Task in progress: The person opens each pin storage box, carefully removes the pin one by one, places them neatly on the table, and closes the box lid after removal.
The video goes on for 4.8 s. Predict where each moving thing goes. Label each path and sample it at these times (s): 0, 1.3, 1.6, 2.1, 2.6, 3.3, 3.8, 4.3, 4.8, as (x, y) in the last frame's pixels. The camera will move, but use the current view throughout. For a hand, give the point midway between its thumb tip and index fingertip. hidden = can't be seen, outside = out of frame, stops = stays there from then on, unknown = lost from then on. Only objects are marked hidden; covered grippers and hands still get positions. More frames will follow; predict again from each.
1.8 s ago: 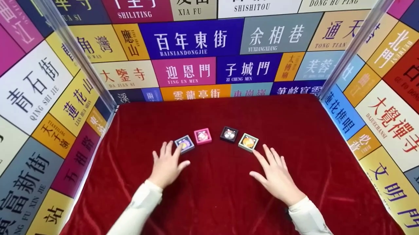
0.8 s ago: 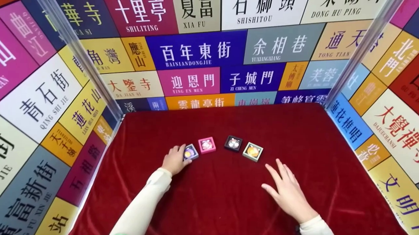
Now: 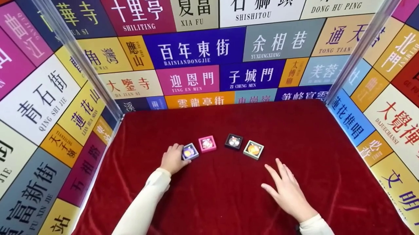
grey pin box: (190, 152) (186, 151) (186, 149) (188, 147) (188, 146) (196, 148) (200, 150) (207, 151) (211, 152)
round purple pin: (189, 152) (186, 150) (186, 148) (188, 146) (188, 146) (196, 148) (200, 150) (206, 151) (210, 152)
left hand: (192, 151) (189, 149) (189, 148) (191, 145) (191, 144) (198, 145) (201, 147) (209, 148) (213, 149)
right hand: (267, 172) (264, 177) (265, 178) (264, 181) (264, 182) (262, 178) (266, 173) (255, 165) (244, 160)

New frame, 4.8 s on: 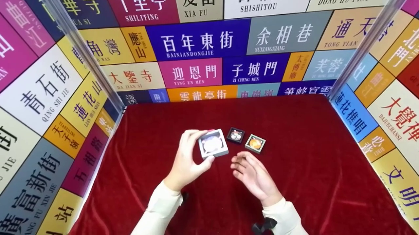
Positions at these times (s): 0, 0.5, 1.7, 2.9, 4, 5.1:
grey pin box: (213, 144) (219, 148) (225, 150) (225, 151) (225, 152) (226, 155)
round purple pin: (213, 144) (219, 148) (225, 150) (224, 151) (224, 152) (225, 155)
left hand: (216, 141) (221, 144) (228, 146) (235, 146) (238, 148) (239, 152)
right hand: (246, 153) (236, 145) (234, 142) (234, 142) (231, 145) (231, 149)

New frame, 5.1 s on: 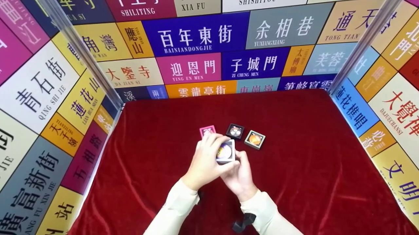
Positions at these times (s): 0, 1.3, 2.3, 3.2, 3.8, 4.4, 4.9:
left hand: (239, 149) (241, 150) (237, 150) (228, 144) (226, 147) (223, 147) (219, 145)
right hand: (231, 146) (237, 143) (238, 142) (239, 143) (240, 143) (240, 142) (239, 137)

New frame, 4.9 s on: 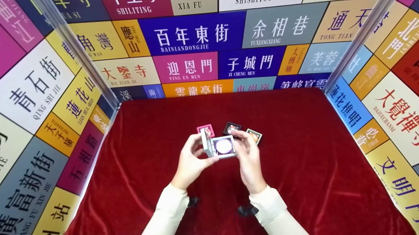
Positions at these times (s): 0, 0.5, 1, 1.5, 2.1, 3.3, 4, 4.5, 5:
grey pin box: (221, 147) (220, 148) (220, 148) (220, 149) (216, 149) (213, 151) (211, 151) (210, 150) (207, 151)
round purple pin: (224, 146) (225, 147) (226, 146) (225, 147) (242, 143) (252, 157) (255, 166) (257, 168) (257, 169)
left hand: (217, 143) (218, 144) (219, 145) (219, 145) (213, 146) (209, 148) (208, 149) (207, 148) (205, 147)
right hand: (237, 135) (226, 141) (227, 142) (227, 141) (244, 138) (250, 152) (256, 164) (258, 166) (258, 167)

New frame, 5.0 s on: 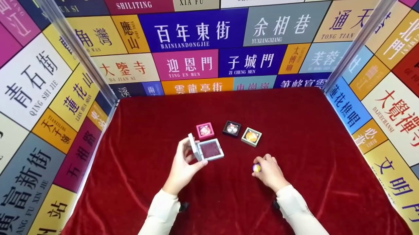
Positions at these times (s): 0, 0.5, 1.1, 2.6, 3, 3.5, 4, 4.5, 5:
grey pin box: (208, 149) (204, 151) (193, 152) (187, 151) stops
left hand: (205, 146) (203, 148) (193, 150) (188, 149) stops
right hand: (258, 166) (257, 167) (257, 167) (257, 167) (257, 167) (257, 167) (258, 165) (258, 165) (258, 152)

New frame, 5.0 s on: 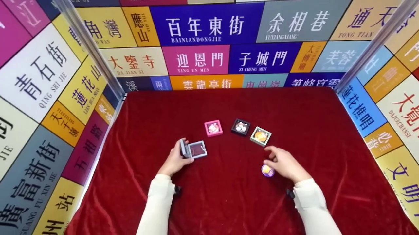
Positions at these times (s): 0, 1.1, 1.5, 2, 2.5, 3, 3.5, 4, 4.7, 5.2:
pink pin box: (213, 128) (213, 128) (213, 128) (213, 128) (215, 125) (225, 130) (231, 139) (234, 144) (238, 153) (235, 160)
left hand: (193, 146) (193, 145) (192, 146) (193, 146) (192, 145) (191, 145) (190, 144) (179, 145) (193, 157) (216, 160)
right hand: (268, 152) (224, 126) (223, 128) (222, 130) (221, 122) (230, 128) (235, 135) (238, 140) (243, 150) (240, 157)

